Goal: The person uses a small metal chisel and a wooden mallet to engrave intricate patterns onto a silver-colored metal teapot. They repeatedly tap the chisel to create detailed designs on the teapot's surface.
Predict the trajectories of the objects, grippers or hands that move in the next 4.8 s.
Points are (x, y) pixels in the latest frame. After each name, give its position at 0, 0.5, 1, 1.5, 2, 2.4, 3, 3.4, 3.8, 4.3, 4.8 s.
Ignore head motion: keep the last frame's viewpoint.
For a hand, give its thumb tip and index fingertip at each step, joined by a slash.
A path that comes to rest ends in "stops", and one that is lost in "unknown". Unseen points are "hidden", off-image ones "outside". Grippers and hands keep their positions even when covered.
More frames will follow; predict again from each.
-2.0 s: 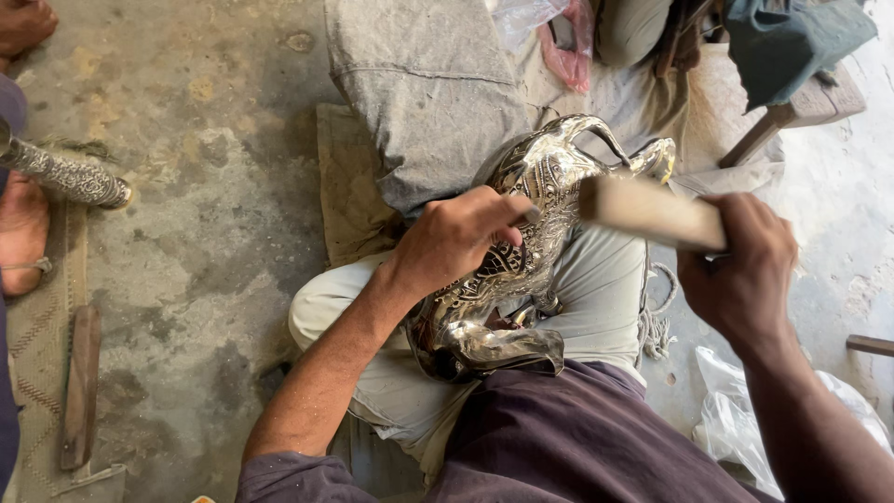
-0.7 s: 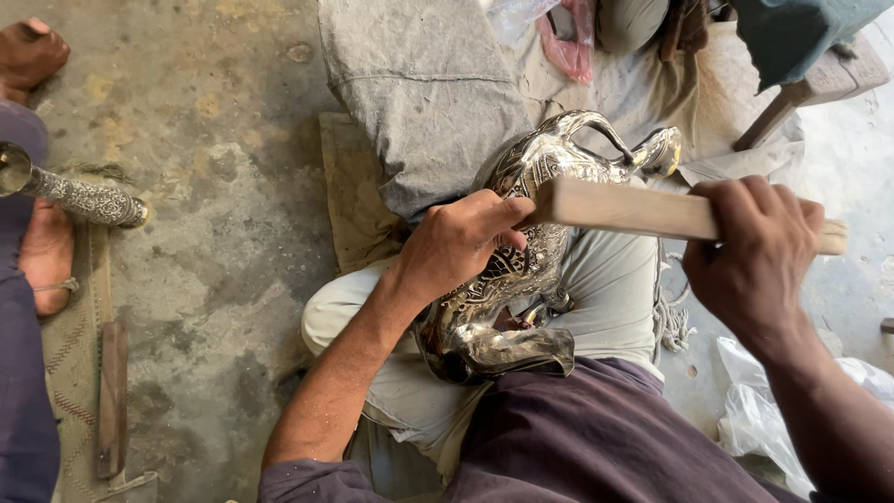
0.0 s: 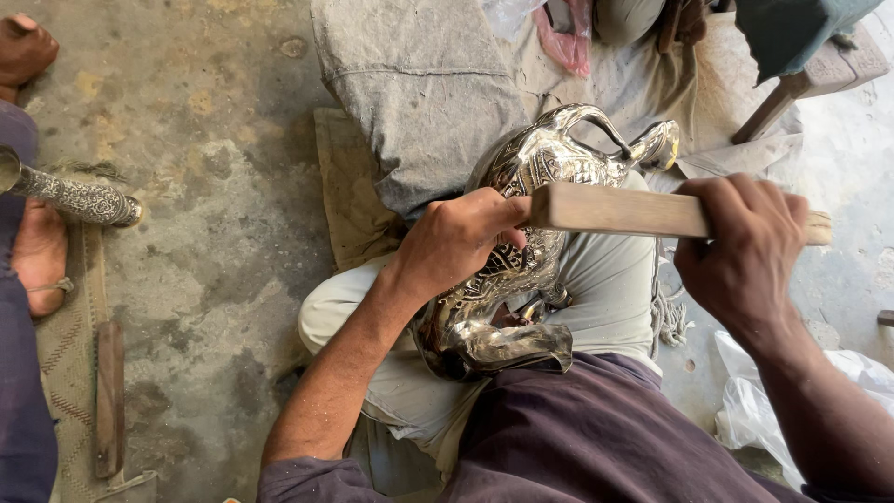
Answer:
wooden mallet stick: (677, 217) (697, 206) (696, 204) (736, 181) (655, 220) (689, 118) (546, 107) (516, 160) (595, 193) (616, 165) (622, 210)
small metal chisel: (521, 224) (520, 214) (525, 215) (533, 217) (474, 195) (487, 208) (444, 213) (456, 213) (457, 214) (457, 216) (494, 228)
engraved silver teapot: (531, 240) (528, 236) (528, 235) (525, 237) (510, 245) (514, 234) (513, 239) (516, 240) (510, 245) (506, 232) (518, 241)
left hand: (521, 228)/(542, 193) (511, 224)/(527, 196) (514, 225)/(530, 195) (520, 227)/(541, 197) (499, 216)/(490, 192) (479, 217)/(491, 193) (468, 214)/(453, 215) (481, 224)/(472, 219) (476, 227)/(509, 203) (485, 228)/(468, 222) (499, 248)/(486, 226)
right hand: (679, 214)/(684, 197) (698, 206)/(711, 182) (695, 203)/(713, 188) (687, 211)/(702, 201) (676, 229)/(677, 208) (652, 181)/(648, 172) (508, 110)/(500, 89) (570, 148)/(561, 135) (617, 194)/(624, 176) (641, 176)/(658, 166) (623, 204)/(639, 187)

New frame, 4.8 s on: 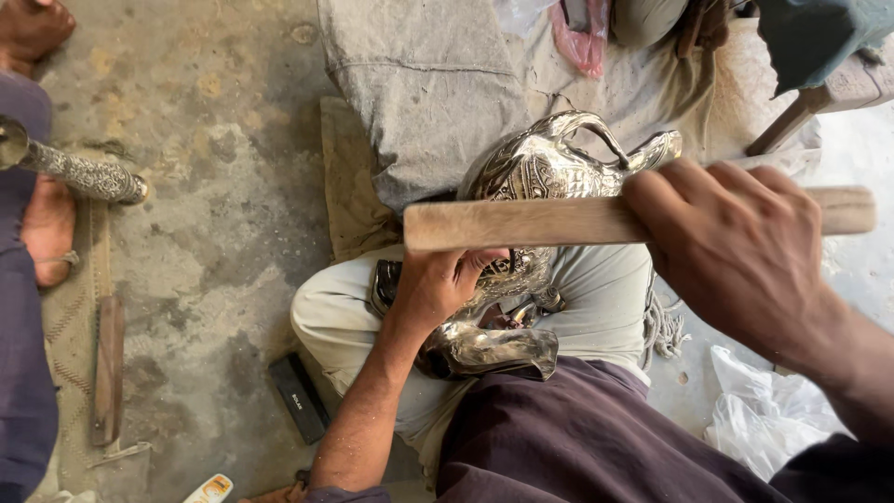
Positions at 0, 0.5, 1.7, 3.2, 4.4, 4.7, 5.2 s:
wooden mallet stick: (636, 219) (679, 202) (557, 219) (534, 203) (497, 202) (480, 224) (471, 225)
small metal chisel: (502, 229) (537, 243) (417, 270) (425, 263) (438, 264) stops
engraved silver teapot: (525, 245) (535, 236) (517, 233) (522, 229) (529, 230) (528, 226) (529, 221)
left hand: (505, 250)/(493, 227) (514, 239)/(548, 227) (440, 275)/(420, 263) (445, 271)/(434, 262) (460, 279)/(443, 272) stops
right hand: (636, 213)/(655, 197) (649, 247)/(675, 218) (572, 292)/(596, 248) (559, 279)/(585, 240) (565, 256)/(568, 205) (557, 245)/(545, 209) (565, 250)/(552, 226)

